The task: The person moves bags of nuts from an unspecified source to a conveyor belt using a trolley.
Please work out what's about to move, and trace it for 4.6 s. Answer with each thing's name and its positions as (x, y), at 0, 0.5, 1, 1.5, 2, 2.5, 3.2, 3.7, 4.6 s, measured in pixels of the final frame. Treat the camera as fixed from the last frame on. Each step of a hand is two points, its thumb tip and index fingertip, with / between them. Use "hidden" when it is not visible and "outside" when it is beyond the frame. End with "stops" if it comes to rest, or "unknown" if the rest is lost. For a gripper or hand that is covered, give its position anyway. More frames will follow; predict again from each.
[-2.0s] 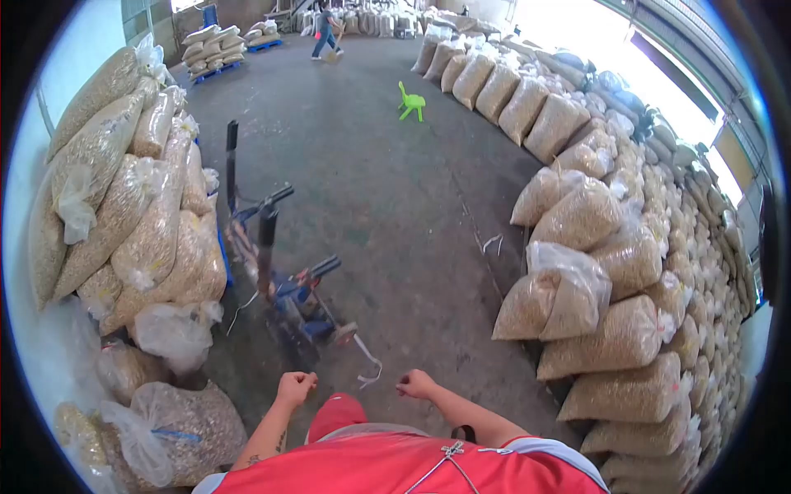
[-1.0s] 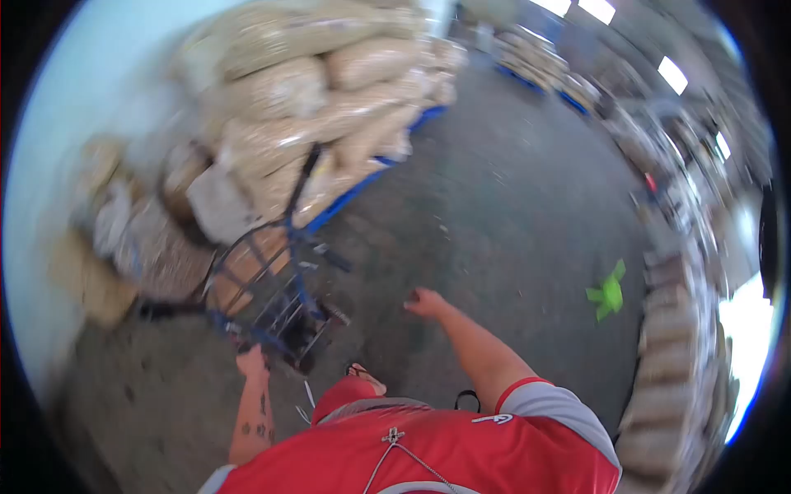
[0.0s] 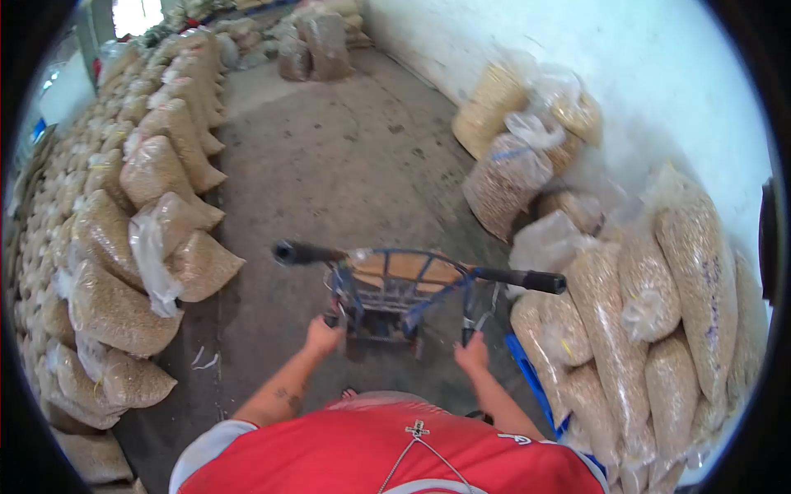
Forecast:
blue metal hand trolley: (393, 294) (384, 288) (387, 196) (383, 114) (384, 69) (413, 59) (435, 56) (447, 57) (467, 64)
left hand: (341, 330)/(332, 324) (349, 341)/(341, 337) (332, 269)/(325, 267) (307, 165)/(304, 165) (327, 93)/(326, 91) (364, 70)/(362, 68) (411, 57)/(411, 58) (427, 54)/(427, 56) (446, 57)/(443, 59)
right hand: (458, 345)/(475, 337) (462, 329)/(469, 334) (430, 241)/(437, 243) (394, 153)/(402, 158) (383, 96)/(390, 103) (399, 82)/(404, 87) (431, 74)/(432, 78) (447, 75)/(447, 78) (476, 77)/(478, 80)

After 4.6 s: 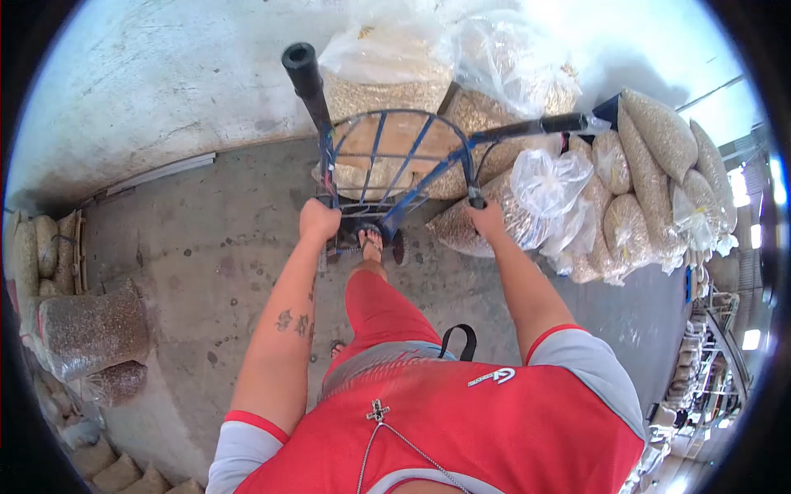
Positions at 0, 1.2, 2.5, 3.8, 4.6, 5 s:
blue metal hand trolley: (386, 173) (410, 82) (421, 80) (387, 428) (364, 493) outside
open clear plastic bag of pale nuts: (386, 93) (385, 62) (373, 100) (406, 365) (385, 421) (361, 423)
left hand: (334, 211)/(322, 214) (299, 62)/(302, 86) (322, 65)/(321, 86) outside/(365, 492) outside outside/(217, 491)
right hand: (469, 210)/(477, 212) (409, 16)/(422, 7) (428, 54)/(428, 52) (488, 406)/(490, 408) (427, 493)/outside outside

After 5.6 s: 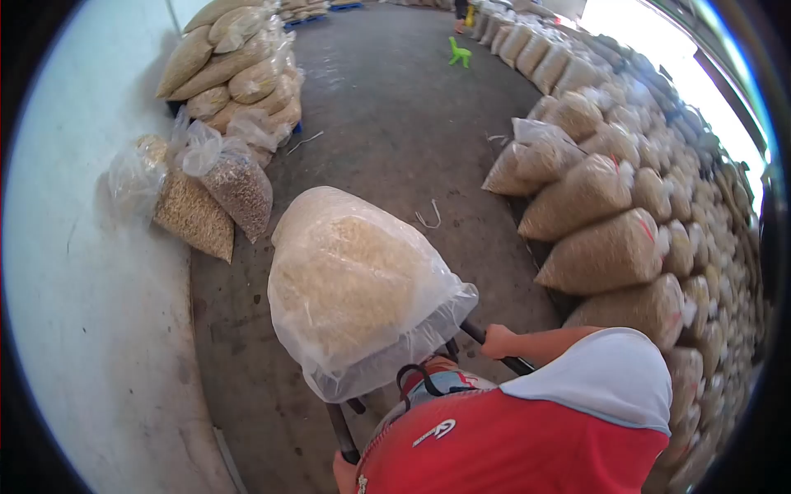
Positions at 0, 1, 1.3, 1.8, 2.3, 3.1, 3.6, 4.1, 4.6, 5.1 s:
blue metal hand trolley: (393, 374) (303, 275) (305, 220) (326, 129) (347, 88) (360, 41) (355, 31) (350, 20) (341, 13) (330, 8)
open clear plastic bag of pale nuts: (356, 287) (316, 198) (322, 157) (336, 92) (351, 63) (358, 28) (353, 20) (347, 12) (337, 7) (326, 3)
left hand: (360, 451)/(353, 452) (232, 317)/(227, 309) (239, 257)/(236, 253) (268, 153)/(266, 152) (305, 104)/(302, 105) (338, 49)/(335, 50) (337, 37)/(335, 38) (337, 25)/(335, 26) (330, 17)/(328, 18) (320, 13)/(318, 14)
right hand: (483, 355)/(491, 355) (372, 309)/(378, 317) (367, 246)/(373, 253) (369, 140)/(376, 145) (379, 95)/(383, 98) (386, 43)/(389, 45) (377, 31)/(379, 33) (368, 20)/(370, 21) (356, 13)/(358, 14) (343, 8)/(345, 8)

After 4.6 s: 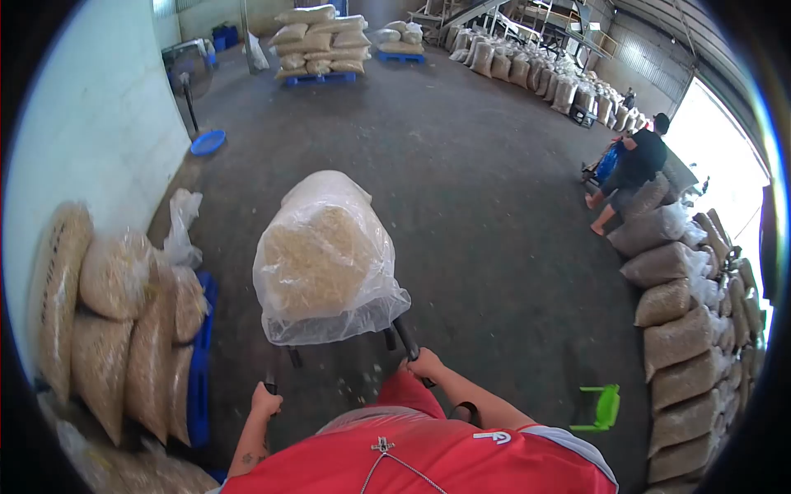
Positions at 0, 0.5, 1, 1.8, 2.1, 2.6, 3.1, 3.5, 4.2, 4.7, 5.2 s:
blue metal hand trolley: (336, 340) (316, 186) (311, 117) (301, 79) (294, 73) (280, 64) (265, 62) (252, 62) (234, 57) (230, 53) (223, 59)
open clear plastic bag of pale nuts: (325, 257) (311, 143) (308, 94) (294, 65) (288, 61) (273, 56) (258, 55) (246, 56) (230, 53) stops
left hand: (278, 398)/(267, 390) (267, 229)/(262, 227) (277, 140)/(272, 141) (285, 90)/(281, 92) (281, 82)/(277, 84) (269, 73)/(265, 74) (257, 68)/(253, 70) (244, 66)/(241, 68) (228, 58)/(227, 61) (221, 56)/(220, 58) (210, 65)/(210, 65)
right hand: (409, 363)/(415, 360) (367, 199)/(372, 202) (349, 125)/(352, 127) (330, 79)/(333, 80) (319, 72)/(321, 73) (301, 62)/(303, 63) (284, 59)/(285, 59) (269, 58)/(271, 59) (251, 53)/(252, 53) (243, 52)/(244, 52) (232, 56)/(233, 57)

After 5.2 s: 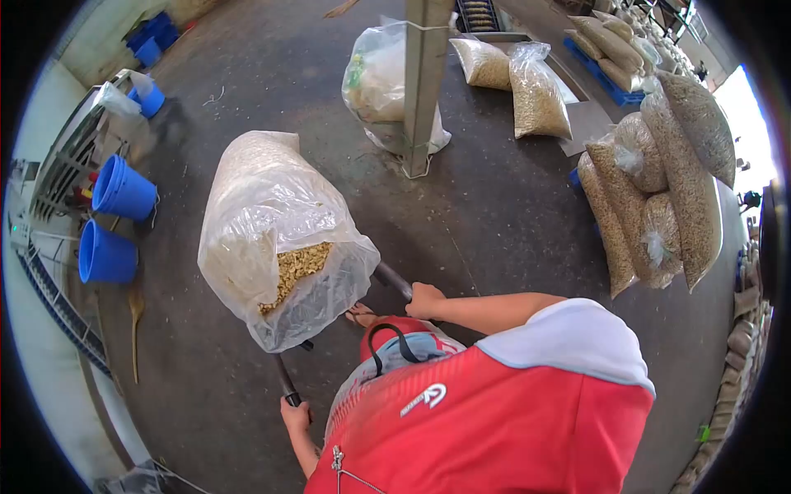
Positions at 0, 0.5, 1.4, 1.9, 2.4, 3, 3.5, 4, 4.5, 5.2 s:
blue metal hand trolley: (324, 315) (201, 213) (217, 83) (244, 67) (262, 48) (290, 32) (310, 3) outside outside outside
open clear plastic bag of pale nuts: (274, 232) (193, 156) (232, 54) (259, 44) (284, 26) (323, 15) outside outside (440, 34) (440, 34)
left hand: (302, 400)/(291, 394) (166, 275)/(165, 268) (178, 108)/(179, 107) (209, 85)/(209, 85) (234, 57)/(235, 56) (268, 32)/(270, 31) outside outside outside outside
right hand: (411, 307)/(415, 297) (254, 223)/(263, 225) (238, 92)/(241, 96) (256, 80)/(258, 84) (262, 59)/(265, 62) (281, 39)/(284, 43) (296, 8)/(297, 10) outside outside outside

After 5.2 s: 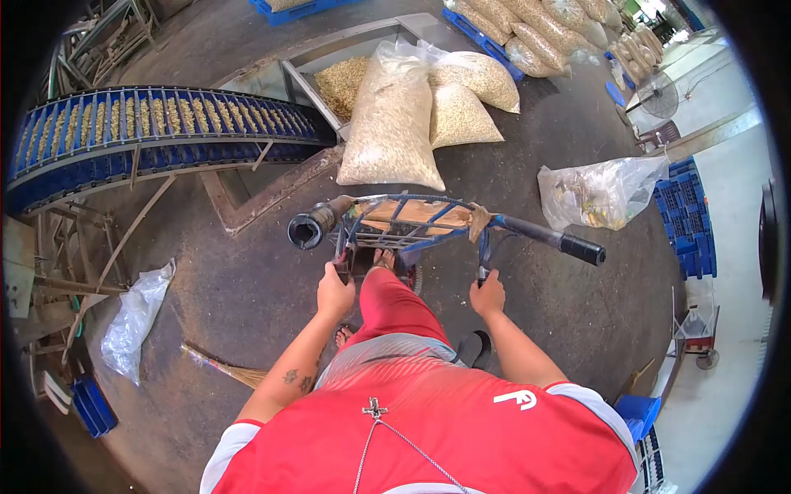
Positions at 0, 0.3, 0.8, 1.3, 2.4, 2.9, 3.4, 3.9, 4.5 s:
blue metal hand trolley: (402, 232) (401, 228) (396, 225) (400, 224) (434, 240) (452, 255) stops
left hand: (355, 280)/(337, 270) (349, 277)/(336, 270) (349, 272)/(335, 266) (346, 270)/(331, 262) (404, 308)/(382, 303) (390, 199)/(370, 166) (459, 147)/(461, 130) (514, 157)/(516, 138) (512, 180)/(519, 157)
right hand: (477, 282)/(492, 274) (476, 281)/(491, 272) (474, 277)/(487, 272) (474, 277)/(487, 271) (502, 256)/(512, 247) (585, 227)/(583, 228) (575, 158)/(577, 148) (546, 154)/(549, 146) (536, 180)/(524, 159)

